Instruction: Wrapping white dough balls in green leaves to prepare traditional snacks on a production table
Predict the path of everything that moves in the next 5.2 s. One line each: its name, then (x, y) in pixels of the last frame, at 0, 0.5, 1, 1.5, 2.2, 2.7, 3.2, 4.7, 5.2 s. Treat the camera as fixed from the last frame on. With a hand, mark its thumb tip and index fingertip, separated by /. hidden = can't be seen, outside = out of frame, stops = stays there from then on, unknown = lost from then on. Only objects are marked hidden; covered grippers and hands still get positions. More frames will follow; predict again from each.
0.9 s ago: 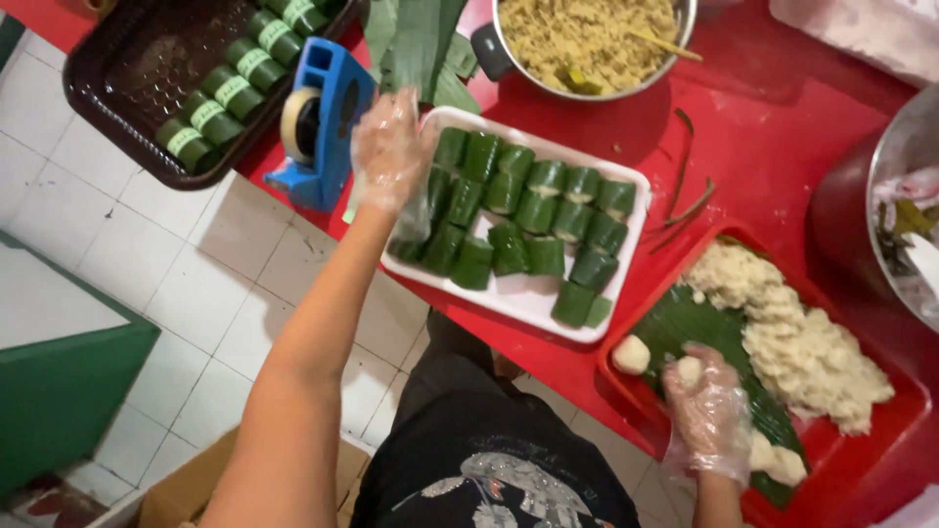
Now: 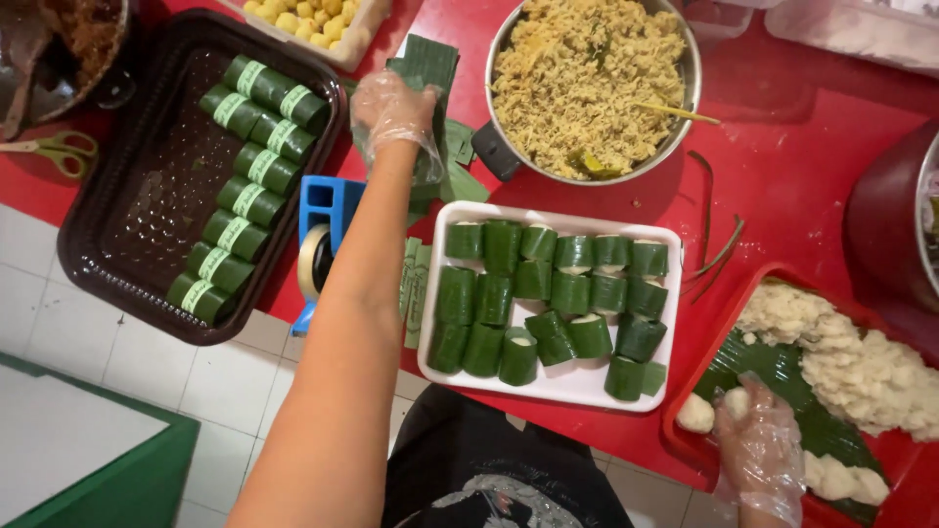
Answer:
white dough ball: (737, 402) (746, 403) (828, 427) (819, 440) (755, 463) (781, 488) (779, 448) (818, 466) (793, 459)
green banana leaf strip: (425, 67) (363, 78) (708, 329) (789, 464) (736, 499) (841, 516) (806, 495) (802, 492) (780, 486)
left hand: (438, 85)/(383, 82) (356, 84)/(361, 47) (660, 320)/(654, 252) (734, 411)/(788, 394) (727, 452)/(739, 421) (763, 482)/(773, 437) (781, 477)/(786, 430) (784, 461)/(786, 415) (783, 452)/(774, 406)
right hand: (720, 403)/(746, 377) (730, 408)/(751, 377) (812, 434)/(839, 390) (780, 449)/(817, 407) (733, 475)/(769, 434) (880, 519)/(831, 503) (766, 487)/(785, 473) (788, 463)/(831, 430) (785, 453)/(796, 452)

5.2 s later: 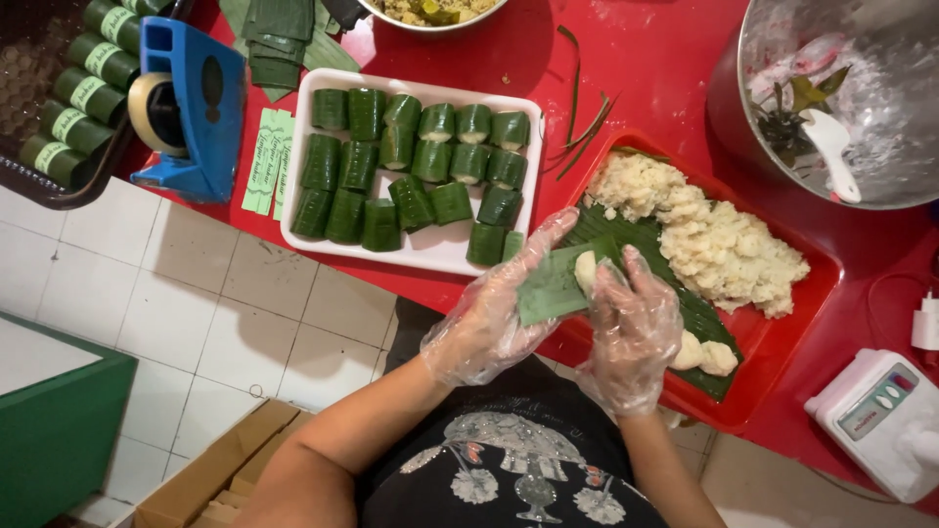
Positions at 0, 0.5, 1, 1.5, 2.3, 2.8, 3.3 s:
white dough ball: (588, 271) (584, 277) (577, 271) (571, 264) hidden hidden hidden
green banana leaf strip: (560, 283) (560, 285) (587, 273) (576, 280) (555, 271) (536, 266) (551, 274)
left hand: (548, 233)/(572, 219) (557, 242)/(579, 216) (557, 253)/(565, 220) (572, 277)/(565, 227) (555, 268)/(546, 219) (560, 281)/(546, 219) (546, 260)/(553, 219)
right hand: (598, 282)/(602, 274) (593, 282)/(618, 258) (548, 287)/(586, 254) (554, 286)/(592, 247) (555, 299)/(570, 275) (549, 306)/(569, 294) (530, 300)/(562, 241)

